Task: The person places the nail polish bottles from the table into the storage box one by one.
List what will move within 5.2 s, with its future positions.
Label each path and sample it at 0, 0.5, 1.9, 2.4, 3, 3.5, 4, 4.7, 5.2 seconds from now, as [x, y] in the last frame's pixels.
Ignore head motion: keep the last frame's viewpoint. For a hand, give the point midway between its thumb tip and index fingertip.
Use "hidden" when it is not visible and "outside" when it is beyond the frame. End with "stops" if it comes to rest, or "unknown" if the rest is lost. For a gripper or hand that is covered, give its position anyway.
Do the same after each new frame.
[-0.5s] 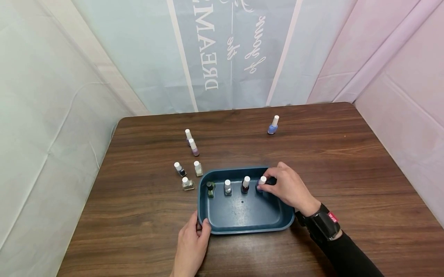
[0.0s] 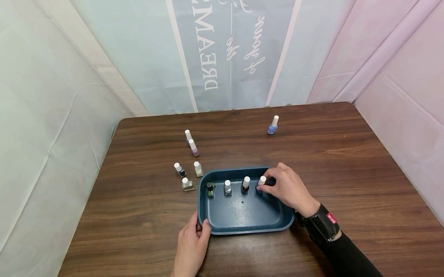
right hand: [265, 188] [265, 188] [287, 145] [285, 126] [281, 123] [280, 124] [279, 124] [278, 123] [278, 120]

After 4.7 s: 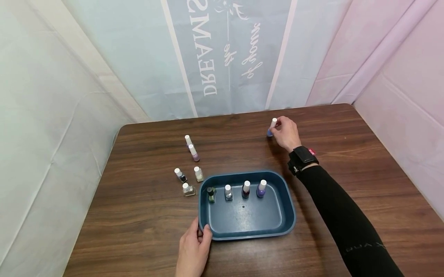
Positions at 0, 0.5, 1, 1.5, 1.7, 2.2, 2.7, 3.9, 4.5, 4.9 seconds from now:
blue nail polish bottle: [272, 128] [271, 125] [272, 126] [270, 129] [271, 131] [275, 142] [279, 153] [278, 182] [274, 188] [273, 187]
right hand: [277, 126] [276, 123] [277, 125] [275, 128] [275, 131] [280, 142] [284, 153] [283, 183] [280, 188] [280, 189]

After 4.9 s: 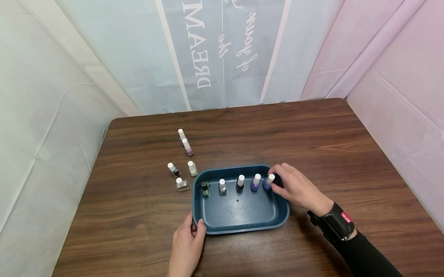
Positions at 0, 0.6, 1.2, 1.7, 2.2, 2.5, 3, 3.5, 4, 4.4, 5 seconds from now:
blue nail polish bottle: [268, 182] [268, 182] [268, 181] [277, 175] stops
teal plastic storage box: [241, 199] [241, 199] [241, 199] [241, 199] [241, 199] [247, 195] [251, 191] stops
left hand: [204, 221] [204, 221] [204, 221] [204, 220] [205, 219] [213, 215] [211, 204] [177, 183] [183, 181] stops
right hand: [275, 183] [274, 181] [275, 182] [280, 176] [276, 162] [278, 163] stops

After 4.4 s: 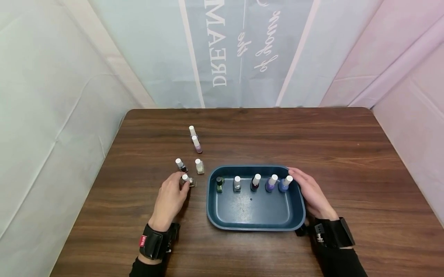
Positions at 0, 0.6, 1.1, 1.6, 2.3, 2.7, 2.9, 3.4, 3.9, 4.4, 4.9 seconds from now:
clear square nail polish bottle: [188, 181] [189, 180] [189, 181] [190, 182] [192, 186] [197, 188] [203, 192] [214, 198] [217, 202] stops
left hand: [189, 181] [190, 179] [191, 180] [192, 182] [194, 187] [199, 190] [205, 194] [217, 200] [221, 203] stops

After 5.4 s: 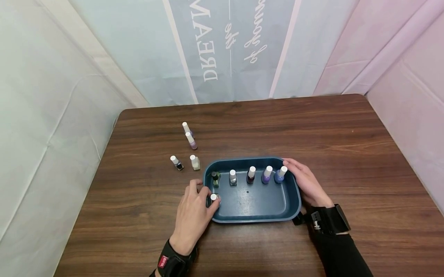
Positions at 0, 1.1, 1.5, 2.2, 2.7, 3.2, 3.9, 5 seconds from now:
left hand: [218, 201] [220, 199] [199, 182] [173, 161] stops

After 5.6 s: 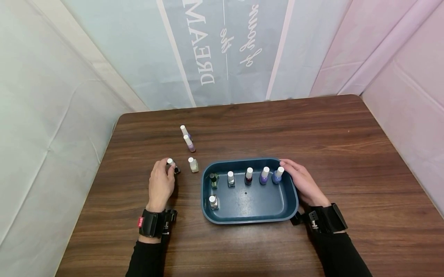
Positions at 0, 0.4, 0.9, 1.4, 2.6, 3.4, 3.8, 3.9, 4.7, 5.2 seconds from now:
dark square nail polish bottle: [173, 165] [174, 165] [177, 166] [180, 168] [197, 178] [213, 186] [222, 190] [224, 191] [232, 197] [233, 199]
left hand: [174, 165] [174, 165] [178, 166] [182, 168] [199, 178] [217, 185] [226, 190] [228, 191] [236, 197] [238, 199]

